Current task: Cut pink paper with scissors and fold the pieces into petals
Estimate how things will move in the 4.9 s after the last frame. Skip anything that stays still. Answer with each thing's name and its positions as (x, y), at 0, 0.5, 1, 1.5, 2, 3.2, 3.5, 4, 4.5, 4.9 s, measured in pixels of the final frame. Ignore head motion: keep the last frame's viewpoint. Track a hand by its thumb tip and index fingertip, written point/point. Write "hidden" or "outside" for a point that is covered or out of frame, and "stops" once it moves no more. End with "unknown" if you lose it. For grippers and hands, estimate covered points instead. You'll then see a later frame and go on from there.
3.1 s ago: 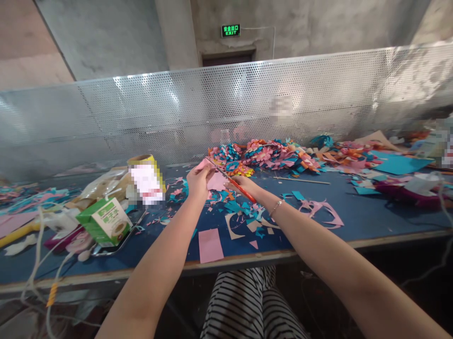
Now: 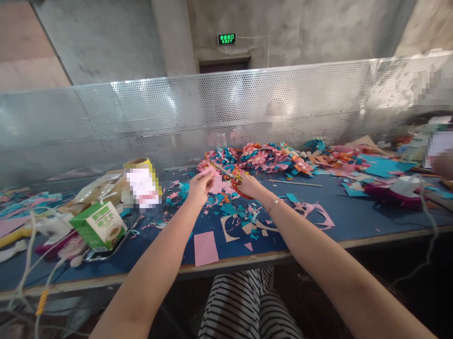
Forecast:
red-handled scissors: (226, 174) (242, 195) stops
small pink paper piece: (209, 173) (221, 174) (223, 175) (223, 177) (223, 177) stops
left hand: (214, 172)/(212, 171) (218, 184)/(223, 169) (223, 179)/(216, 166) (220, 179)/(217, 177) (220, 175)/(216, 173) (219, 178)/(217, 175) (217, 180)/(216, 175) (222, 178)/(220, 176) (225, 180)/(221, 178) (226, 180)/(221, 176)
right hand: (230, 186)/(237, 185) (232, 176)/(233, 184) (228, 180)/(231, 181) (227, 176)/(228, 178) (222, 183)/(228, 181) (227, 179)/(229, 176) (229, 178)/(227, 176) (228, 177)/(227, 179) (227, 178)/(227, 174) (228, 175)/(229, 174)

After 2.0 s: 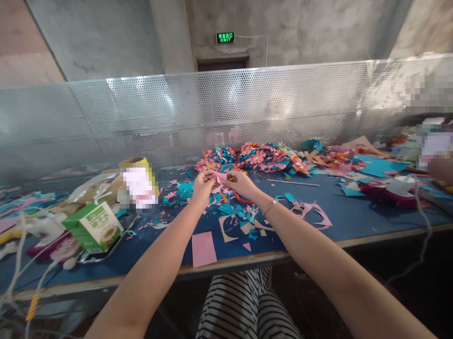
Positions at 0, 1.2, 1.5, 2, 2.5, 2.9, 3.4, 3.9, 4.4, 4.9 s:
right hand: (220, 182)/(226, 181) (225, 179)/(227, 176) (228, 178)/(225, 175) stops

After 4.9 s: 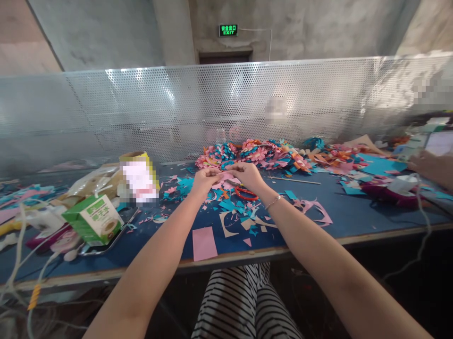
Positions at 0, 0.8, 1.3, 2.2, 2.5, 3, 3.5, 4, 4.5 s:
red-handled scissors: (241, 191) (241, 191) (241, 191) (241, 191) (242, 191) (241, 187) (229, 178) stops
small pink paper piece: (225, 175) (225, 177) (224, 176) (214, 168) (208, 170) (207, 170) (206, 166) stops
left hand: (226, 176)/(222, 174) (225, 175)/(224, 175) (222, 173)/(219, 175) (215, 167)/(214, 169) (209, 169)/(205, 172) (213, 167)/(207, 172) stops
right hand: (229, 172)/(226, 171) (226, 174)/(225, 176) (229, 172)/(227, 173) (226, 179)/(215, 170) (237, 188)/(242, 186) (237, 184)/(243, 189) (224, 179)/(228, 187) stops

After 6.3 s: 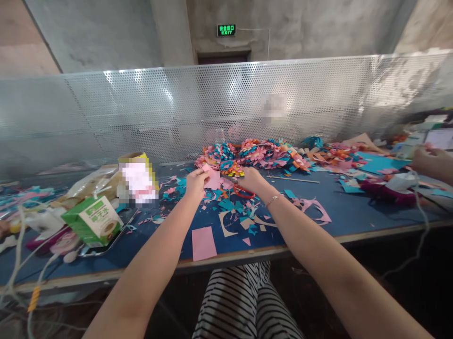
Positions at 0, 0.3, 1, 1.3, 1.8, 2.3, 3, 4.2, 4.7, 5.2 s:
small pink paper piece: (211, 173) (220, 174) (223, 174) (222, 173) (223, 174) (223, 171) (222, 176) stops
left hand: (214, 170)/(210, 170) (222, 174)/(216, 174) (223, 180)/(221, 175) (221, 178)/(220, 174) (222, 175)/(222, 171) (224, 177)/(224, 172) (215, 178)/(220, 174) (223, 175)/(219, 173) (225, 176)/(222, 176) (226, 180)/(223, 181)

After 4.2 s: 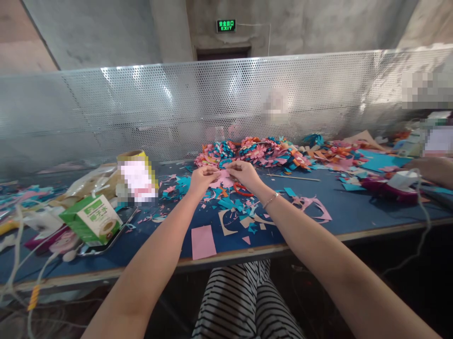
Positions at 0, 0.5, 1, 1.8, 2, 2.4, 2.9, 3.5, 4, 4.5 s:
red-handled scissors: (239, 189) (239, 189) (239, 189) (239, 189) (240, 188) (240, 187) (233, 175) (233, 178) stops
small pink paper piece: (223, 175) (224, 176) (222, 177) (221, 175) (218, 176) (217, 174) (207, 166) (208, 168) (209, 169) (210, 171)
left hand: (223, 173)/(218, 171) (224, 174)/(222, 174) (226, 178)/(223, 179) (225, 174)/(220, 178) (224, 175)/(221, 175) (222, 173)/(220, 176) (211, 166)/(211, 169) stops
right hand: (226, 170)/(226, 169) (224, 172)/(226, 175) (227, 177)/(229, 180) (222, 183)/(227, 181) (235, 188)/(240, 187) (238, 185)/(244, 186) (226, 178)/(227, 180) (225, 181)/(227, 186) (226, 182)/(234, 185) (225, 184)/(233, 186)

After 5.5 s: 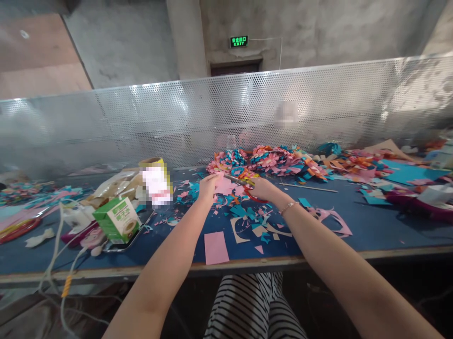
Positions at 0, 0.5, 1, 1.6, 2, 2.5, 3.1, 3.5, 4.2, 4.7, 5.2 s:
red-handled scissors: (242, 184) (245, 191) (254, 195) stops
small pink paper piece: (219, 178) (225, 181) (233, 181) (232, 181) (231, 179) (233, 180) (233, 182) (236, 182) stops
left hand: (221, 176)/(221, 174) (227, 179)/(225, 181) (233, 183)/(233, 184) (233, 182)/(234, 184) (233, 179)/(233, 181) (235, 178)/(233, 177) (233, 186)/(234, 178) (232, 184)/(236, 181) (239, 182)/(238, 179) (237, 178)/(236, 176) (236, 179)/(237, 179)
right hand: (244, 190)/(249, 189) (236, 185)/(239, 184) (233, 188)/(233, 183) (234, 188)/(234, 190) (233, 184)/(230, 180) (232, 184)/(230, 185) (236, 183)/(236, 182) (240, 182)/(238, 179) (239, 179)/(236, 176) (243, 178)/(237, 177) (244, 179)/(237, 175)

